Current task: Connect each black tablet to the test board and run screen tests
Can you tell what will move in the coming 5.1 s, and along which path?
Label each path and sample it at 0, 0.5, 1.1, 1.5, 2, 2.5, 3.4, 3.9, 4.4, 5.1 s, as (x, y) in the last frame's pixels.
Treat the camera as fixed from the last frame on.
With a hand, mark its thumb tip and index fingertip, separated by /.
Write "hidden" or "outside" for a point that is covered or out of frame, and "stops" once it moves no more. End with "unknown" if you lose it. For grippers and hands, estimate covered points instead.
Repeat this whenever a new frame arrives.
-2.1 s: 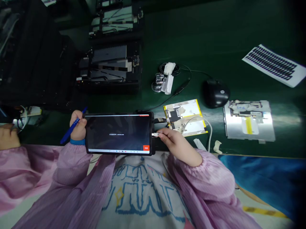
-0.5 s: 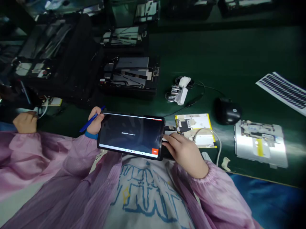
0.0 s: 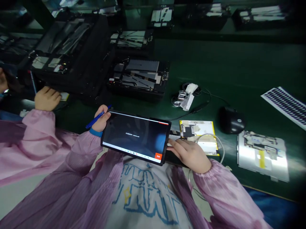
white USB cable: (218, 139) (219, 138) (228, 137) stops
black cable with plug: (197, 109) (197, 109) (198, 107) (186, 116) (185, 118) (185, 117) (182, 122) (186, 119) (189, 116) (189, 116)
right hand: (168, 148)/(166, 142) (170, 148)/(168, 139) (171, 116)/(167, 117) (177, 135)/(174, 132) (171, 142)/(169, 141) (170, 142)/(170, 144) (167, 145)/(166, 145) (165, 129)/(179, 110) (113, 164)/(107, 147) (146, 161)/(141, 153)

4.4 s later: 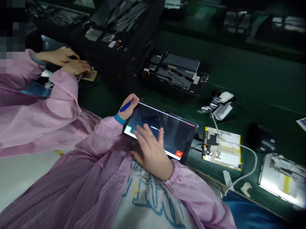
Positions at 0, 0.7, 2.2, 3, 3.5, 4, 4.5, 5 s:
right hand: (135, 150)/(134, 132) (166, 156)/(163, 147) (161, 153)/(190, 147) (162, 154)/(186, 147) (162, 153)/(184, 146) (162, 153)/(183, 145) (182, 155)/(198, 144) (214, 143)/(236, 133)

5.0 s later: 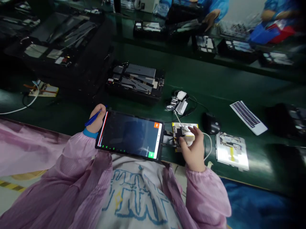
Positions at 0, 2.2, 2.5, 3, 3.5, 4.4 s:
black tablet: (130, 135) (132, 149) (131, 144) (130, 140) (137, 144) (135, 137)
blue marker pen: (94, 117) (94, 124) (94, 122) (92, 123) hidden hidden
left hand: (105, 107)/(102, 114) (103, 115)/(101, 121) (103, 113)/(101, 119) (105, 113)/(98, 118) unknown
right hand: (179, 139)/(192, 127) (174, 144)/(177, 147) (175, 142)/(177, 144) (176, 140)/(177, 142) (169, 148)/(167, 147) (147, 142)/(145, 132)

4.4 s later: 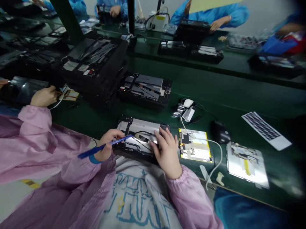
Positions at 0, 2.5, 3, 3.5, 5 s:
black tablet: (142, 138) (138, 136) (185, 82) (164, 69) (149, 65)
black tablet: (146, 87) (146, 87) (146, 87) (146, 87) (135, 145)
blue marker pen: hidden (103, 127) (103, 116) (108, 118) (104, 131)
right hand: (153, 143)/(152, 134) (159, 143)/(165, 135) (215, 92)/(223, 85) (180, 66)/(183, 65) (149, 150)/(159, 133)

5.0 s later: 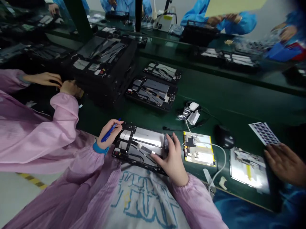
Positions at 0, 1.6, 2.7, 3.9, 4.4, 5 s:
black tablet: (141, 146) (160, 131) (150, 143) (153, 143) stops
blue marker pen: (110, 131) (104, 131) (113, 142) (189, 140) (187, 141) (187, 142)
left hand: (122, 126)/(120, 125) (125, 117)/(113, 125) (130, 134)/(120, 134) (192, 139)/(192, 139) (187, 139)/(189, 141) (187, 140)/(188, 141)
right hand: (155, 151)/(166, 135) (167, 160)/(158, 149) (171, 149)/(166, 142) (189, 154)/(192, 145) stops

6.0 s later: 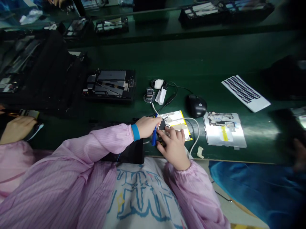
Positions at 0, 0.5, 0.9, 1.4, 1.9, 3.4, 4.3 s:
blue marker pen: (155, 132) (154, 129) (156, 148) (157, 135) (159, 137) (77, 132) (81, 132)
left hand: (157, 130)/(157, 129) (158, 126)/(156, 126) (166, 143)/(161, 141) (158, 132)/(158, 134) (158, 132)/(159, 133) (86, 126)/(80, 127) (89, 124)/(84, 127)
right hand: (158, 141)/(156, 131) (159, 140)/(159, 129) (169, 141)/(168, 138) (166, 139)/(162, 134) (164, 139)/(162, 132) (162, 128)/(163, 121) (118, 160)/(118, 148)

